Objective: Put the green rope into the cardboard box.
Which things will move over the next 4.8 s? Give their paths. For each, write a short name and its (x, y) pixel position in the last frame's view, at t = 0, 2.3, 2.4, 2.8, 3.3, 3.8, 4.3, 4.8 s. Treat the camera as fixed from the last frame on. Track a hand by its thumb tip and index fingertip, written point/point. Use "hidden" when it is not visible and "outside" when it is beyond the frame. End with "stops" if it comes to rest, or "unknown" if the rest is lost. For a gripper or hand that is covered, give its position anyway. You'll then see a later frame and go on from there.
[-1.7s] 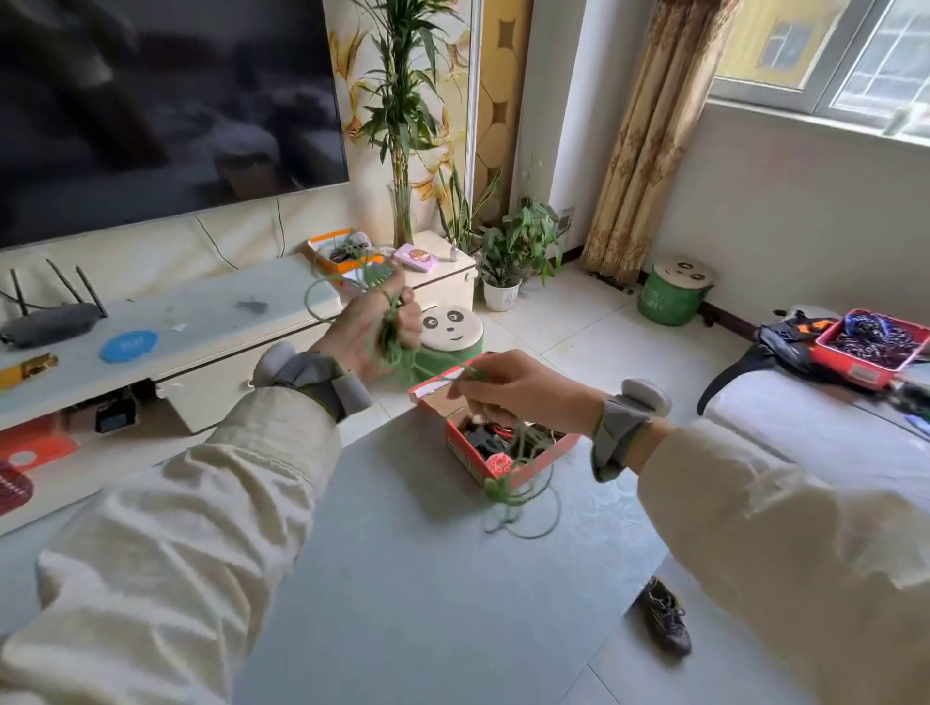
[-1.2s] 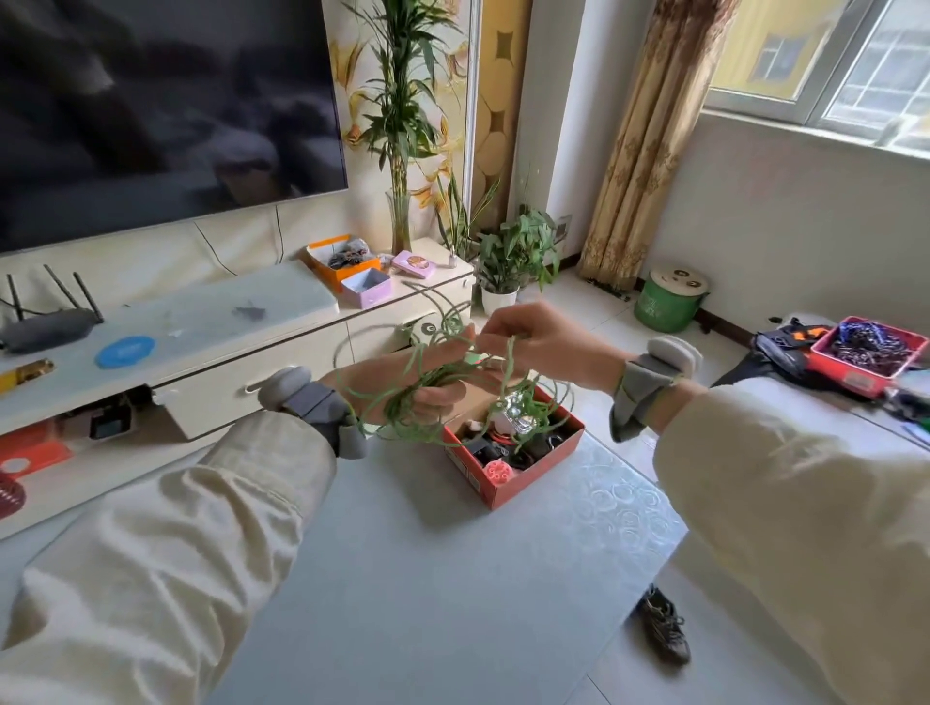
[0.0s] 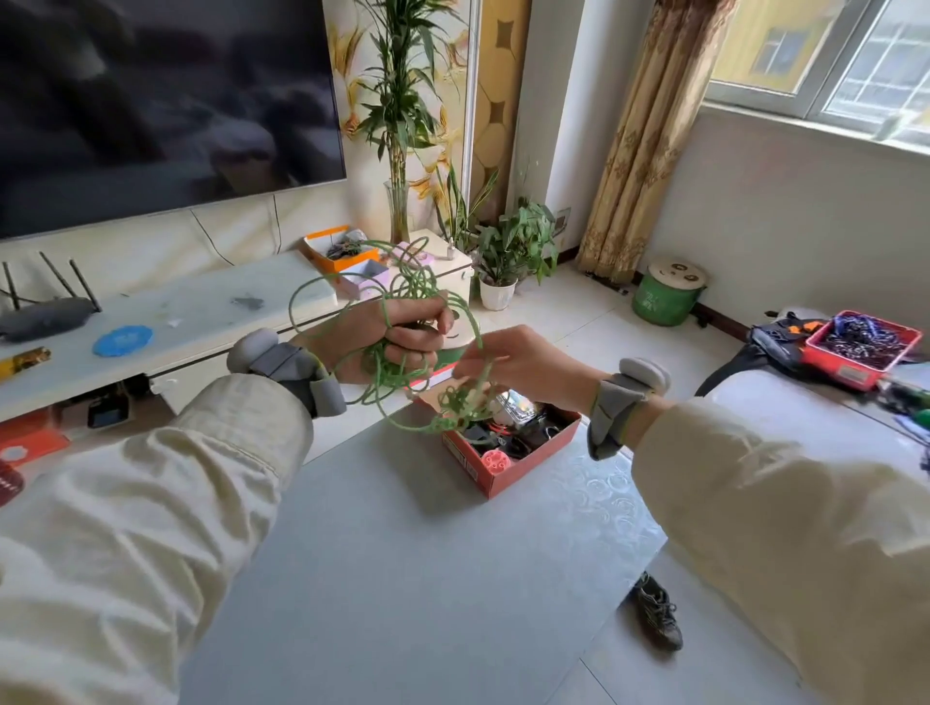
green rope: (411, 346) (507, 315) (510, 317) (460, 346) (431, 324) (447, 365) (626, 328) (603, 343)
right hand: (463, 370)/(458, 368) (502, 303)/(491, 302) (520, 301)/(508, 298) (465, 323)/(457, 330) (415, 360)/(444, 287) (471, 314)/(459, 303) (636, 297)/(634, 302) (606, 315)/(615, 322)

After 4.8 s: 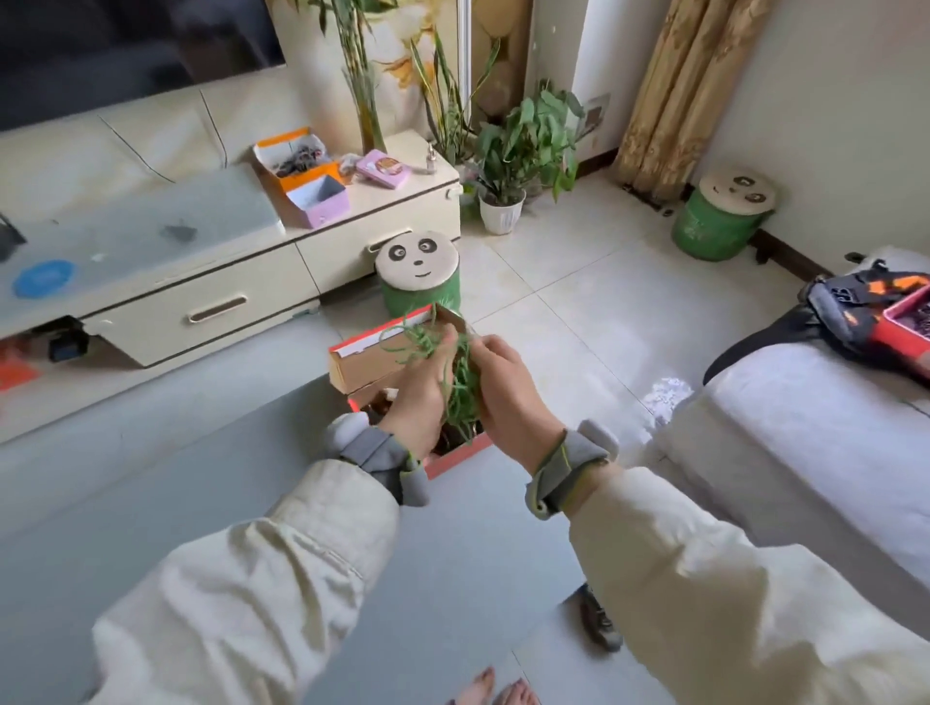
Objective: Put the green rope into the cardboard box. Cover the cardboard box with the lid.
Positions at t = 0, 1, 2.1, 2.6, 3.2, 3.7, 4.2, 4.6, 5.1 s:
green rope: (455, 381) (407, 396) (400, 409) (404, 418) (401, 415) (396, 423) stops
left hand: (454, 329)/(479, 348) (355, 411)/(361, 400) (389, 419)/(388, 398) (394, 410)/(390, 412) (387, 427)/(369, 436) (340, 367)/(318, 360) (339, 394)/(340, 392) (339, 388)/(330, 369) (340, 399)/(343, 417)
right hand: (462, 339)/(464, 358) (411, 389)/(395, 374) (406, 420)/(408, 408) (419, 427)/(412, 416) (418, 418)/(420, 411) (439, 330)/(422, 310) (463, 325)/(456, 310) (468, 316)/(462, 311) (470, 330)/(470, 333)

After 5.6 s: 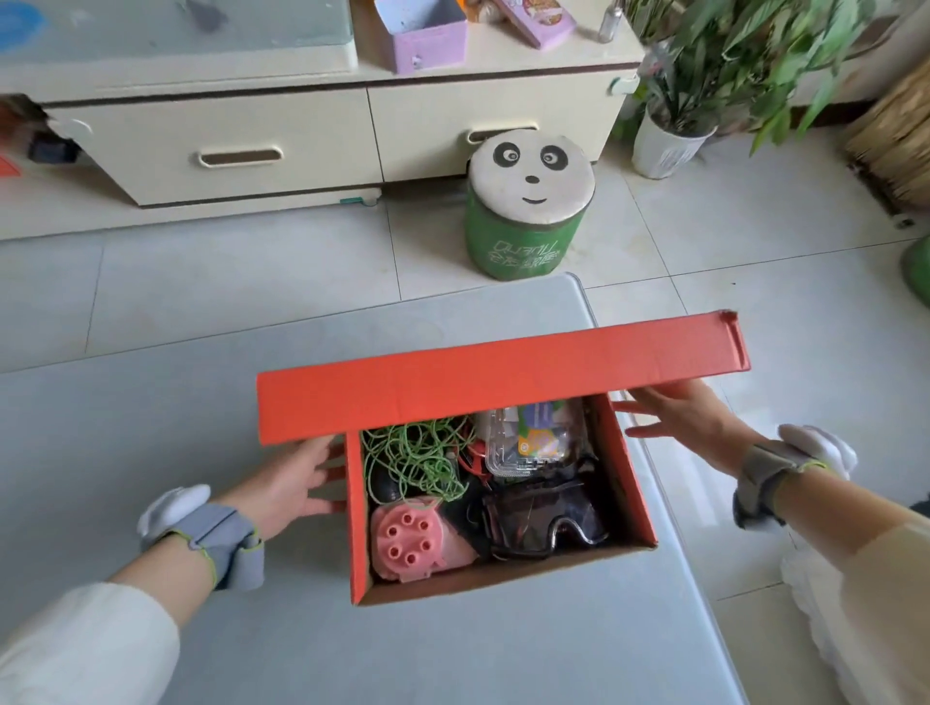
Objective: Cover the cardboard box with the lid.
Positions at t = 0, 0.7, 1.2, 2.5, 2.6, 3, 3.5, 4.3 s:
red cardboard shoebox with hinged lid: (491, 465) (512, 507) (506, 516) (503, 513) (501, 517) (496, 491) (496, 380) (505, 326)
left hand: (344, 426)/(359, 431) (364, 546)/(368, 541) (376, 566)/(375, 556) (418, 589)/(356, 511) (430, 604)/(397, 508) (440, 610)/(435, 504) (458, 458)/(463, 387) (466, 403)/(471, 339)
right hand: (621, 382)/(610, 378) (652, 496)/(649, 478) (643, 522)/(635, 488) (645, 547)/(640, 497) (614, 560)/(621, 488) (582, 576)/(551, 466) (572, 452)/(543, 357) (578, 398)/(547, 310)

